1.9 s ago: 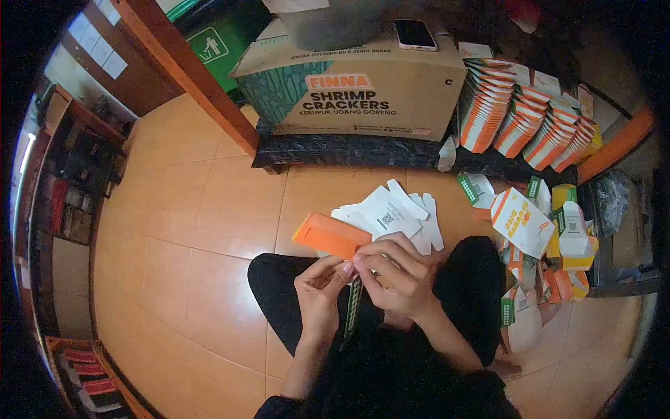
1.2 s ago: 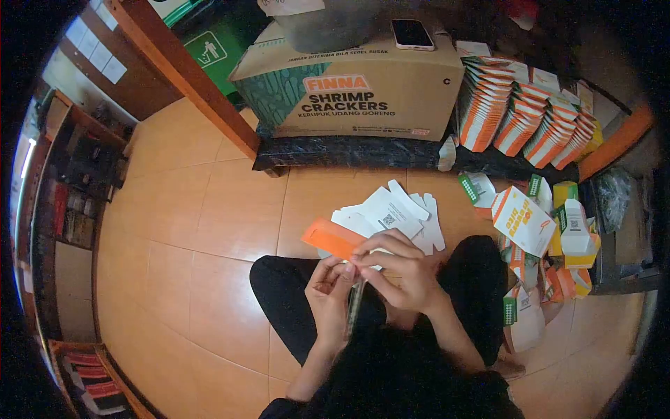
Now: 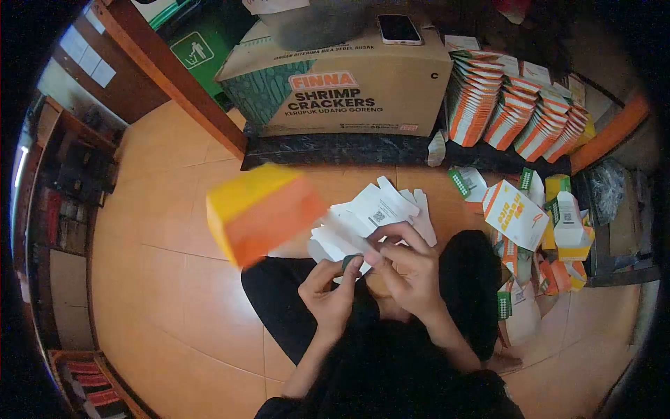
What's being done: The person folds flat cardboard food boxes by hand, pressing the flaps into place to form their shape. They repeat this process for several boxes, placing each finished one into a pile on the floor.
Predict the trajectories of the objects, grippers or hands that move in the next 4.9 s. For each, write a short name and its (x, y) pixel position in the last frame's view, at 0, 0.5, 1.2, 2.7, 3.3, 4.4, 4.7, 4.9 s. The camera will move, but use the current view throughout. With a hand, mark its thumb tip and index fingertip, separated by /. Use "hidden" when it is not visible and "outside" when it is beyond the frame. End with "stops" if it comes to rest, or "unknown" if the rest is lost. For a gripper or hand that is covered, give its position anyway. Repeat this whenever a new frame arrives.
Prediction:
orange, yellow and green cardboard food box: (293, 218) (309, 256) (356, 253) (292, 259) (305, 249) (298, 281) (311, 266) (304, 269)
left hand: (357, 267)/(352, 261) (349, 265)/(356, 263) (306, 264)/(321, 247) (330, 273)/(321, 263) (327, 257)/(318, 246) (345, 288)/(335, 271) (383, 302)/(360, 260) (349, 275)/(337, 258)
right hand: (375, 255)/(371, 246) (368, 268)/(361, 252) (382, 253)/(388, 236) (346, 288)/(331, 260) (369, 265)/(370, 254) (346, 283)/(341, 243) (372, 263)/(368, 231) (373, 262)/(371, 239)

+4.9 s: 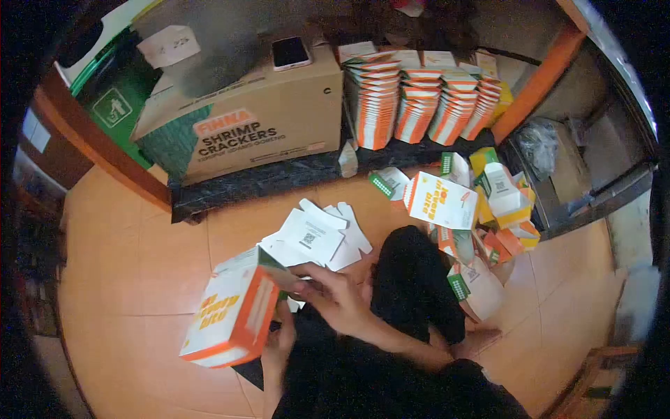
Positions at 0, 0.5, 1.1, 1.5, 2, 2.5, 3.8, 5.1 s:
orange, yellow and green cardboard food box: (236, 307) (259, 299) (264, 298) (281, 285) (291, 290) (298, 286) (477, 163) (477, 163)
orange, yellow and green cardboard food box: (301, 237) (301, 237) (301, 237) (301, 237) (301, 237) (301, 237) (296, 248) (237, 290)
left hand: (286, 302)/(271, 288) (274, 298)/(271, 284) (279, 306)/(275, 293) (311, 330)/(307, 325) (282, 289)/(270, 271) (280, 290)/(271, 278) (211, 308)/(213, 300) (258, 299)/(241, 292)
right hand: (295, 286)/(288, 265) (297, 299)/(284, 278) (300, 309)/(296, 304) (319, 264)/(305, 242) (307, 279)/(305, 268) (331, 279)/(328, 269) (275, 294)/(274, 284) (264, 300)/(247, 287)

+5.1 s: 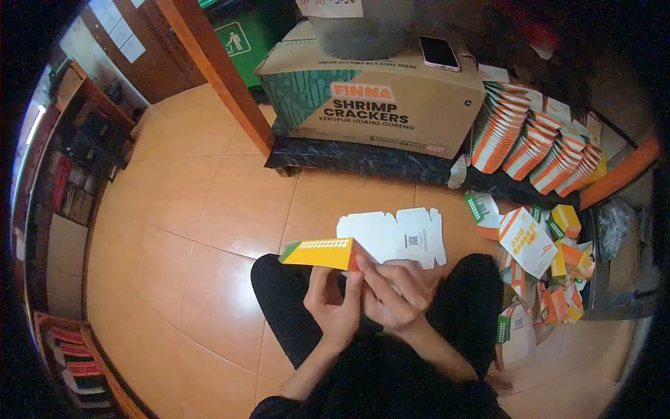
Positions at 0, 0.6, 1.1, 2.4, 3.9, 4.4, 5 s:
orange, yellow and green cardboard food box: (327, 255) (325, 250) (334, 270) (311, 245) (332, 263) (372, 271) (365, 282)
left hand: (360, 271)/(345, 258) (353, 281)/(340, 270) (396, 299)/(379, 242) (330, 261)/(320, 248) (354, 278)/(361, 273) (312, 259)/(330, 242) (352, 272)/(350, 264)
right hand: (367, 274)/(364, 256) (365, 282)/(366, 271) (388, 268)/(393, 234) (356, 301)/(349, 267) (380, 282)/(379, 274) (409, 266)/(418, 257) (388, 290)/(388, 276)

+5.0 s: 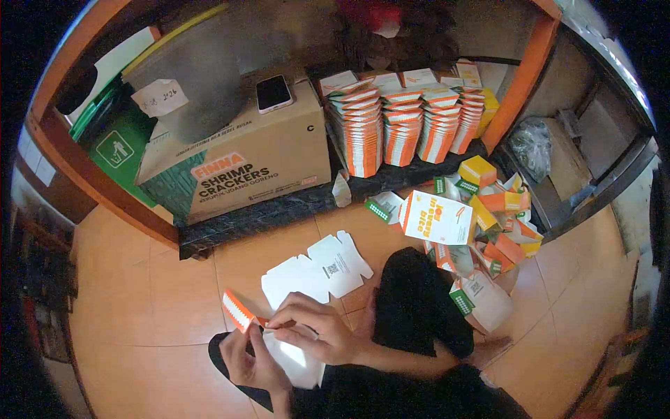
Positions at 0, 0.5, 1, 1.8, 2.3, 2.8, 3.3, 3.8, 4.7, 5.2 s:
orange, yellow and green cardboard food box: (267, 335) (249, 327) (230, 312) (236, 359) (221, 357) (264, 345) (237, 372) (242, 341) (312, 322) (306, 342)
left hand: (254, 330)/(248, 325) (260, 338)/(252, 329) (198, 349)/(198, 335) (268, 340)/(250, 335) (264, 345)/(254, 335) (311, 357)/(275, 335) (250, 338)/(245, 321) (266, 341)/(270, 330) (298, 361)/(303, 341) (262, 320)/(265, 315)
right hand: (278, 337)/(272, 326) (268, 340)/(261, 328) (292, 321)/(282, 299) (267, 343)/(264, 331) (267, 354)/(243, 332) (280, 318)/(274, 292) (284, 329)/(268, 310) (280, 333)/(263, 319) (300, 280)/(290, 259) (291, 310)/(281, 297)

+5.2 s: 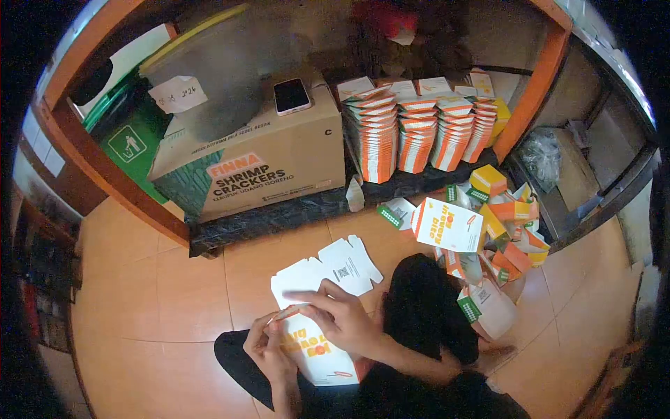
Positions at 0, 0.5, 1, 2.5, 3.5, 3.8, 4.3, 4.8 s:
orange, yellow and green cardboard food box: (317, 344) (323, 304) (498, 197) (509, 223) stops
stack of flat white box blanks: (325, 274) (325, 274) (325, 274) (305, 282) (319, 359) (316, 369) (316, 366) (335, 365)
left hand: (274, 320)/(278, 315) (323, 333)/(317, 315) (320, 312)/(315, 289) (293, 307)/(279, 304) (321, 367)/(316, 355) (300, 367)/(305, 364) (301, 382)/(300, 369) (307, 389)/(310, 390)
right hand: (305, 311)/(296, 298) (346, 302)/(343, 293) (501, 242)/(511, 212) (357, 261)/(367, 251) (304, 295)/(312, 295) (299, 353)/(326, 359) (301, 360)/(319, 365) (298, 349)/(324, 351)

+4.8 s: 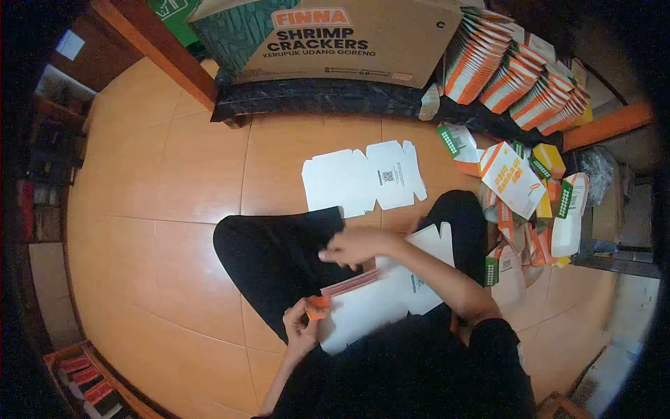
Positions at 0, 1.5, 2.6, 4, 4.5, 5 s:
stack of flat white box blanks: (379, 293) (390, 297) (399, 168) (384, 316) (383, 316) (386, 307)
left hand: (320, 308)/(323, 310) (319, 306)/(319, 311) (298, 267)/(286, 272) (307, 302)/(311, 305) (303, 303)/(304, 310) (302, 306)/(298, 306)
right hand: (321, 256)/(347, 264) (414, 238)/(432, 253) (473, 172)/(443, 132) (340, 304)/(347, 288) (369, 275)/(387, 285) (396, 246)/(407, 256)

